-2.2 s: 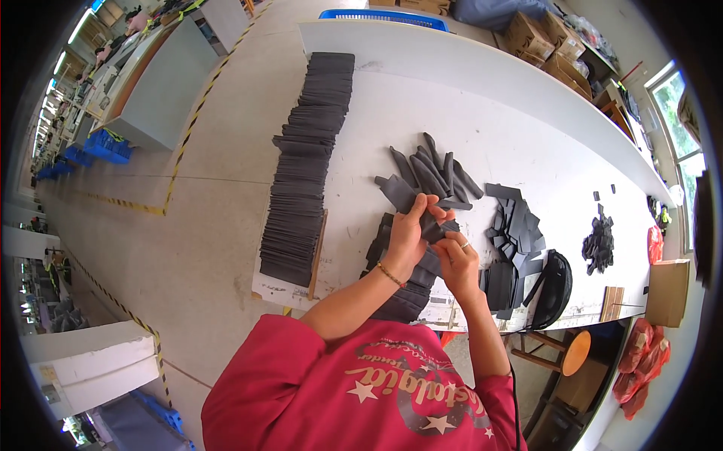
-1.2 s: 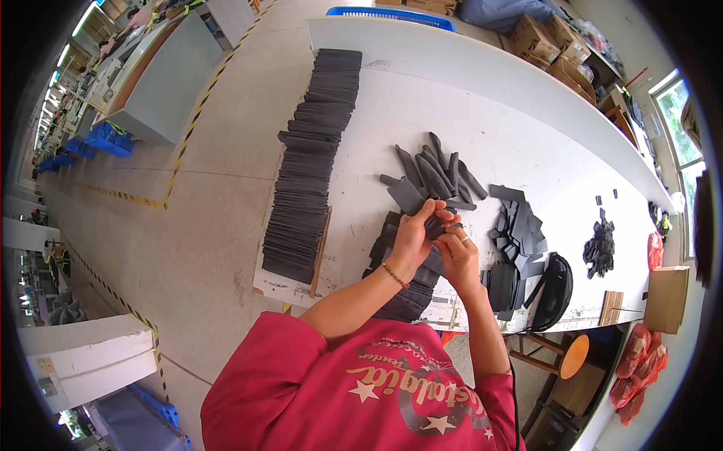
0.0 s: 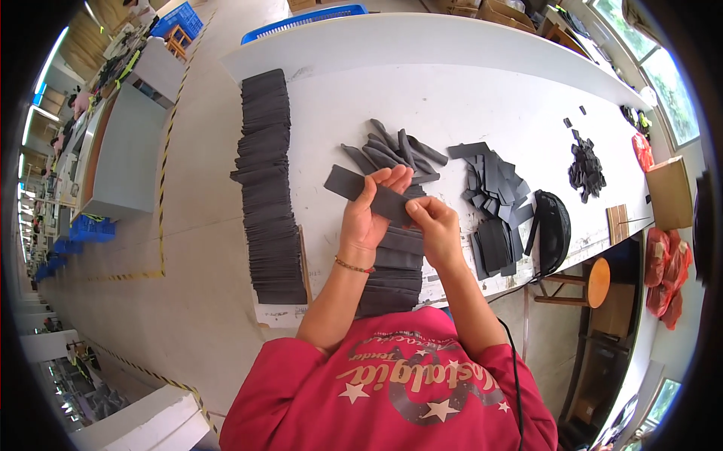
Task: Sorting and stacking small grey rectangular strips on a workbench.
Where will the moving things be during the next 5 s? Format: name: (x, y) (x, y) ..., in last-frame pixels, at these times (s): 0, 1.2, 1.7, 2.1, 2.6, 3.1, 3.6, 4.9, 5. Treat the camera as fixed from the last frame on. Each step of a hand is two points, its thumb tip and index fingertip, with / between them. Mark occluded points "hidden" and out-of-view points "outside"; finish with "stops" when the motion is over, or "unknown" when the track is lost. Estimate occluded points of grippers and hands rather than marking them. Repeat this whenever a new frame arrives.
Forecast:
grey fabric sleeve: (375, 196) (398, 205) (402, 247) stops
grey fabric sleeve: hidden (358, 180) (358, 180) (367, 174) (352, 155) (360, 158) (372, 175) (385, 198) (384, 197)
flat dark grey insert strip: (468, 150) (468, 150) (468, 150) (468, 150) (470, 153) (480, 146) (431, 221) (428, 211) (427, 210)
left hand: (367, 179)/(390, 173) (402, 218)/(406, 223) (380, 239)/(376, 239) (351, 180)/(347, 175) (337, 172)/(337, 174) (348, 174)/(359, 172) (371, 185)/(375, 185) (390, 196)/(398, 195) (391, 196)/(398, 195)
right hand: (410, 205)/(406, 209) (423, 222)/(426, 217) (431, 254)/(432, 249) (460, 219)/(465, 217) (465, 164)/(463, 152) (478, 159)/(484, 154) (426, 243)/(439, 225) (436, 219)/(435, 209) (437, 219)/(436, 209)

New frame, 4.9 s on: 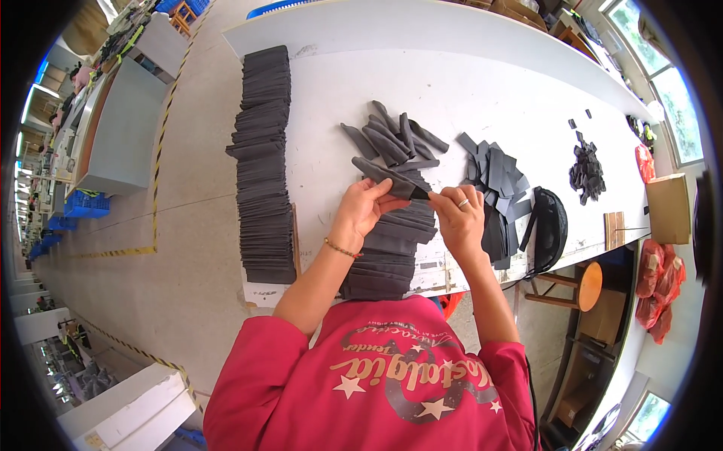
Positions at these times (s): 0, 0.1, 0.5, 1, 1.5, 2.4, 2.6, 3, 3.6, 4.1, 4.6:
grey fabric sleeve: (383, 178) (382, 177) (368, 164) (352, 175) (361, 176) (369, 182) (369, 183) (369, 182) (365, 175) (381, 191) (384, 245)
flat dark grey insert strip: (426, 195) (425, 194) (411, 206) (404, 199) (398, 209) hidden hidden hidden hidden hidden hidden
left hand: (387, 178)/(396, 177) (388, 178)/(396, 177) (404, 178)/(409, 171) (382, 176)/(396, 172) (387, 177)/(400, 178) (372, 169)/(390, 164) (374, 169)/(391, 164) (373, 170)/(389, 163) (361, 158)/(380, 148) (353, 166)/(363, 163) (363, 231)/(362, 229)
right hand: (434, 205)/(433, 194) (435, 204)/(434, 194) (409, 212)/(420, 194) (415, 218)/(421, 206) (401, 214)/(406, 209) (409, 209)/(412, 205) (408, 207)/(411, 203) (407, 205)/(409, 201) (406, 192)/(412, 195) (417, 201)/(422, 198) (412, 245)/(416, 246)

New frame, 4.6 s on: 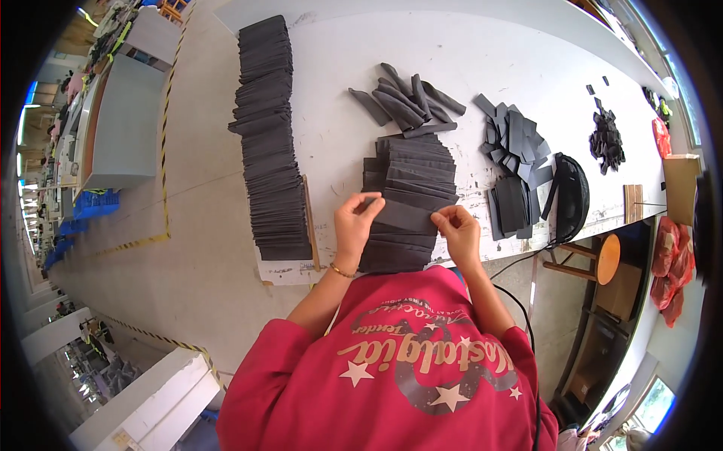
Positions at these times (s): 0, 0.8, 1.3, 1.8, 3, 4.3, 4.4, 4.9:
grey fabric sleeve: (369, 106) (360, 110) (354, 115) (370, 134) (386, 136) (420, 175) (415, 175) (418, 189)
flat dark grey insert strip: hidden hidden (513, 135) (465, 152) (468, 151) (462, 156) (460, 150) (456, 147)
left hand: (381, 201)/(379, 200) (352, 107)/(342, 117) (344, 112)/(343, 116) (369, 129)/(372, 129) (399, 135)/(401, 121) (410, 152)/(413, 148) stops
right hand: (434, 215)/(438, 216) (513, 134)/(517, 136) (518, 144)/(519, 141) (459, 163)/(473, 150) (441, 168)/(456, 131) (442, 142)/(436, 148) (436, 146)/(439, 148) (427, 151)/(431, 143)

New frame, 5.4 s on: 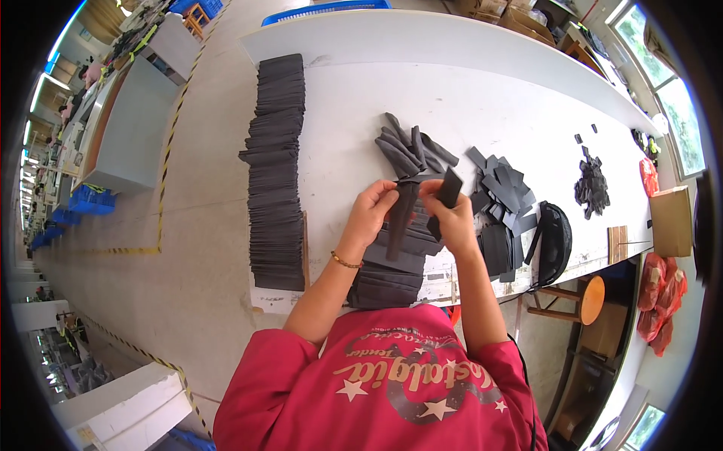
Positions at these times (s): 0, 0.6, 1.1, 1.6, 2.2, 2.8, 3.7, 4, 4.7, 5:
grey fabric sleeve: (401, 218) (387, 201) (360, 187) (365, 186) (369, 186) (366, 176) (359, 185) (366, 190) stops
flat dark grey insert strip: (446, 200) (432, 168) (425, 212) (417, 211) (405, 197) (414, 190) (405, 220) (411, 214) hidden hidden
left hand: (397, 193)/(401, 191) (397, 208)/(403, 204) (360, 175)/(370, 177) (367, 179)/(379, 180) (375, 182)/(382, 182) (388, 185)/(385, 174) (395, 189)/(411, 188) (373, 172)/(388, 167) stops
right hand: (424, 197)/(423, 188) (418, 183)/(428, 165) (422, 229)/(437, 200) (412, 223)/(418, 201) (413, 209)/(417, 198) (418, 204)/(422, 185) (402, 228)/(408, 214) (414, 230)/(417, 219) (407, 215)/(411, 210) (404, 215)/(408, 211)

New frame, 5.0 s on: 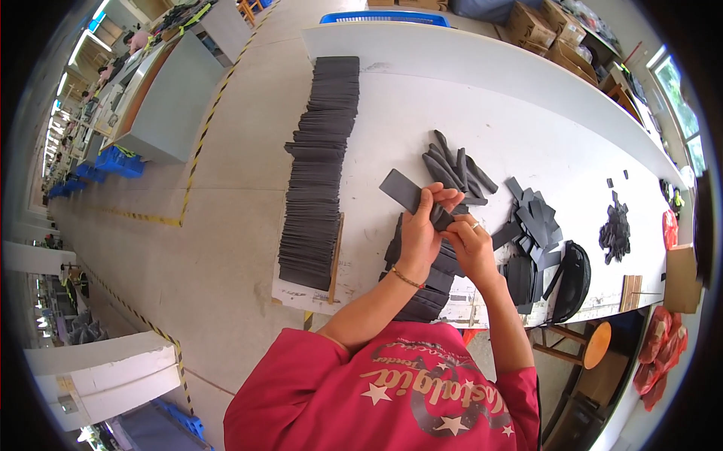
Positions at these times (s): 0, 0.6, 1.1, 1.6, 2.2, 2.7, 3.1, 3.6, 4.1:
grey fabric sleeve: (419, 201) (413, 195) (427, 209) (429, 262) (426, 276) (426, 276) (426, 276) (426, 276) hidden
grey fabric sleeve: hidden hidden (446, 178) (446, 178) (435, 177) (436, 177) (430, 188) (437, 197) (435, 190)
flat dark grey insert strip: (505, 235) (505, 235) (505, 235) (505, 235) (499, 239) (500, 233) (495, 224) (474, 220) (473, 218)
left hand: (424, 190)/(440, 186) (411, 180)/(431, 175) (399, 182)/(407, 172) (399, 230)/(403, 230) (434, 168)/(424, 179) (427, 177)/(429, 177) (427, 186)/(433, 187) (436, 192)/(446, 190) (447, 197)/(452, 184)
right hand: (447, 233)/(452, 230) (468, 211)/(462, 211) (455, 226)/(462, 225) (454, 271)/(460, 268) (500, 246)/(500, 230) (498, 243)/(499, 239) (486, 237)/(496, 226) (477, 234)/(480, 220) (465, 234)/(478, 209)

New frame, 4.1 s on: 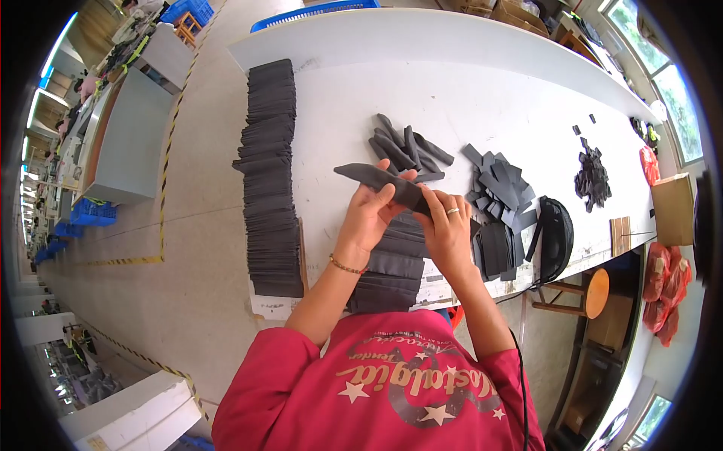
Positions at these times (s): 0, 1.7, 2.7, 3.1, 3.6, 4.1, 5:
grey fabric sleeve: (373, 178) (370, 187) (379, 196) (380, 202) (385, 205) (383, 211) (398, 262)
left hand: (389, 182)/(393, 167) (383, 178)/(400, 171) (352, 176)/(362, 171) (347, 181)/(358, 176) (342, 180)/(354, 178) (341, 190)/(348, 187) (367, 160)/(364, 164)
right hand: (418, 216)/(424, 187) (412, 214)/(413, 211) (414, 208)/(420, 205) (417, 212)/(421, 210) (423, 213)/(428, 210) (416, 235)/(421, 231) (483, 231)/(486, 232)

